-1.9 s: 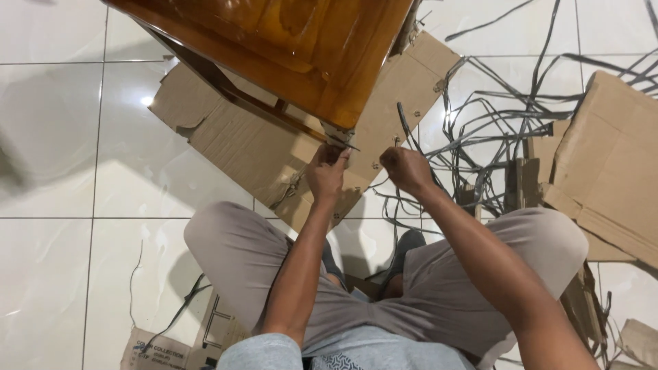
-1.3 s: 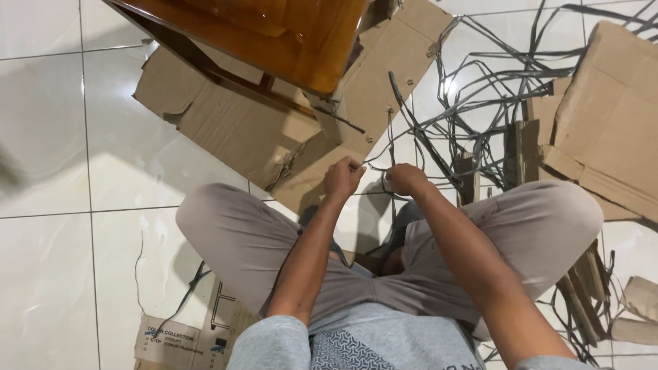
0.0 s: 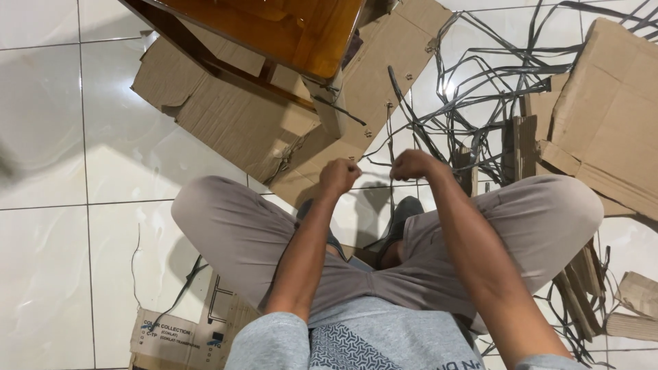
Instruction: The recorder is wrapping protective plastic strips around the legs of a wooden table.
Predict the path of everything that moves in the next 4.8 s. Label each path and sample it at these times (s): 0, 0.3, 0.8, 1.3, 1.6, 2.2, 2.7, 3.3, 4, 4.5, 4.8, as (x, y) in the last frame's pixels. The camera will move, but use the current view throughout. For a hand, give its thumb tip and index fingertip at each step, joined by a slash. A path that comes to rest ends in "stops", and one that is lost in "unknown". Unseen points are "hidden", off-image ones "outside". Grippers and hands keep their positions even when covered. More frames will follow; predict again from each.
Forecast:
thin dark plastic strip: (392, 168) (392, 163) (388, 159) (388, 156) (388, 154) (364, 155) (383, 141) (373, 93) (328, 104) (320, 100) (320, 100)
left hand: (355, 174)/(358, 174) (356, 183)/(359, 172) (355, 181)/(357, 172) (354, 179)/(356, 170) (354, 175)/(355, 167) (347, 148)/(348, 148) (354, 109)/(303, 99) (352, 119)/(332, 106) (318, 99)/(318, 111) (307, 96)/(306, 89) (307, 89)/(307, 90)
right hand: (394, 177)/(394, 178) (395, 176)/(393, 163) (388, 167)/(385, 160) (388, 154)/(387, 150) (392, 143)/(391, 144) (371, 159)/(373, 160) (389, 142)/(393, 148) (378, 91)/(378, 94) (327, 128)/(333, 92) (329, 127)/(334, 100) (326, 129)/(334, 99)

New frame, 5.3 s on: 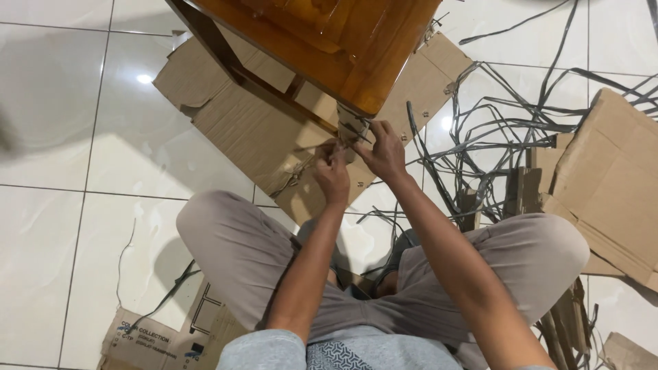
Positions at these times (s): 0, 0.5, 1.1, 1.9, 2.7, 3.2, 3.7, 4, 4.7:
thin dark plastic strip: (347, 142) (357, 148) (358, 156) (349, 158) (348, 152) stops
left hand: (342, 144)/(343, 150) (365, 150)/(359, 154) (358, 159)/(356, 157) (352, 168)/(353, 162) (343, 158)/(340, 159) (340, 146)/(346, 145) (345, 148)/(352, 155) (350, 160)/(352, 156) (338, 155)/(337, 152)
right hand: (355, 144)/(367, 128) (362, 151)/(369, 142) (361, 166)/(359, 168) (353, 150)/(355, 153) (356, 157)/(353, 153) (356, 156)/(356, 157) (359, 156)/(359, 155) (357, 158)/(355, 157) (371, 152)/(370, 150)

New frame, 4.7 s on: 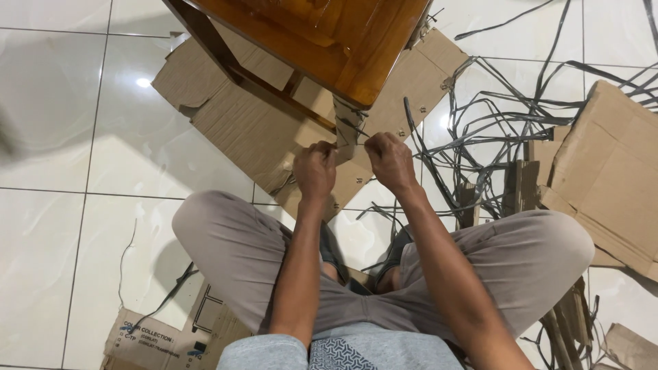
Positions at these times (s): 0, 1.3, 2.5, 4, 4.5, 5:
left hand: (335, 152)/(335, 149) (341, 157)/(347, 152) (349, 140)/(350, 141) (349, 144)/(348, 148) (352, 149)/(352, 149) (352, 143)/(354, 147)
right hand: (369, 149)/(368, 146) (354, 153)/(350, 144) (356, 152)/(354, 149) stops

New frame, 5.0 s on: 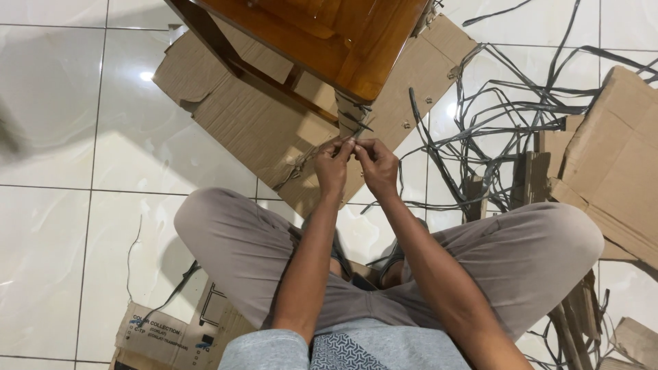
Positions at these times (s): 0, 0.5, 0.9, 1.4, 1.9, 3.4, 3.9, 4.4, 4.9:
left hand: (352, 141)/(354, 145) (347, 139)/(345, 142) (341, 136)/(342, 136) (337, 137)/(339, 132) (359, 142)/(354, 145) (355, 150)/(351, 154) (372, 194)/(375, 189) (375, 199)/(381, 191) (378, 181)/(371, 180)
right hand: (358, 149)/(356, 144) (361, 144)/(362, 142) (367, 145)/(369, 140) (374, 147)/(378, 144) (361, 157)/(362, 157) (411, 177)/(412, 176) (396, 197)/(400, 200) (401, 186)/(401, 183) (384, 186)/(386, 185)

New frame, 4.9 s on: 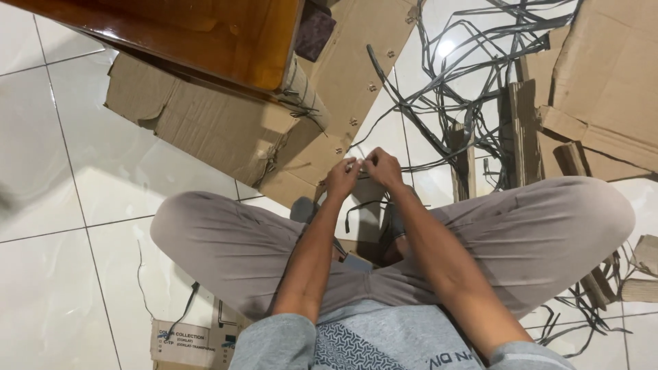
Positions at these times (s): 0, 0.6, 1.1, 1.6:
thin dark plastic strip: (365, 160) (354, 161) (383, 127) (350, 105)
left hand: (360, 160)/(354, 158) (335, 152)/(340, 153) (313, 138)/(309, 134) (314, 148)/(292, 125)
right hand: (367, 164)/(370, 161) (363, 165)/(365, 165) (391, 118)/(392, 122) (358, 91)/(361, 95)

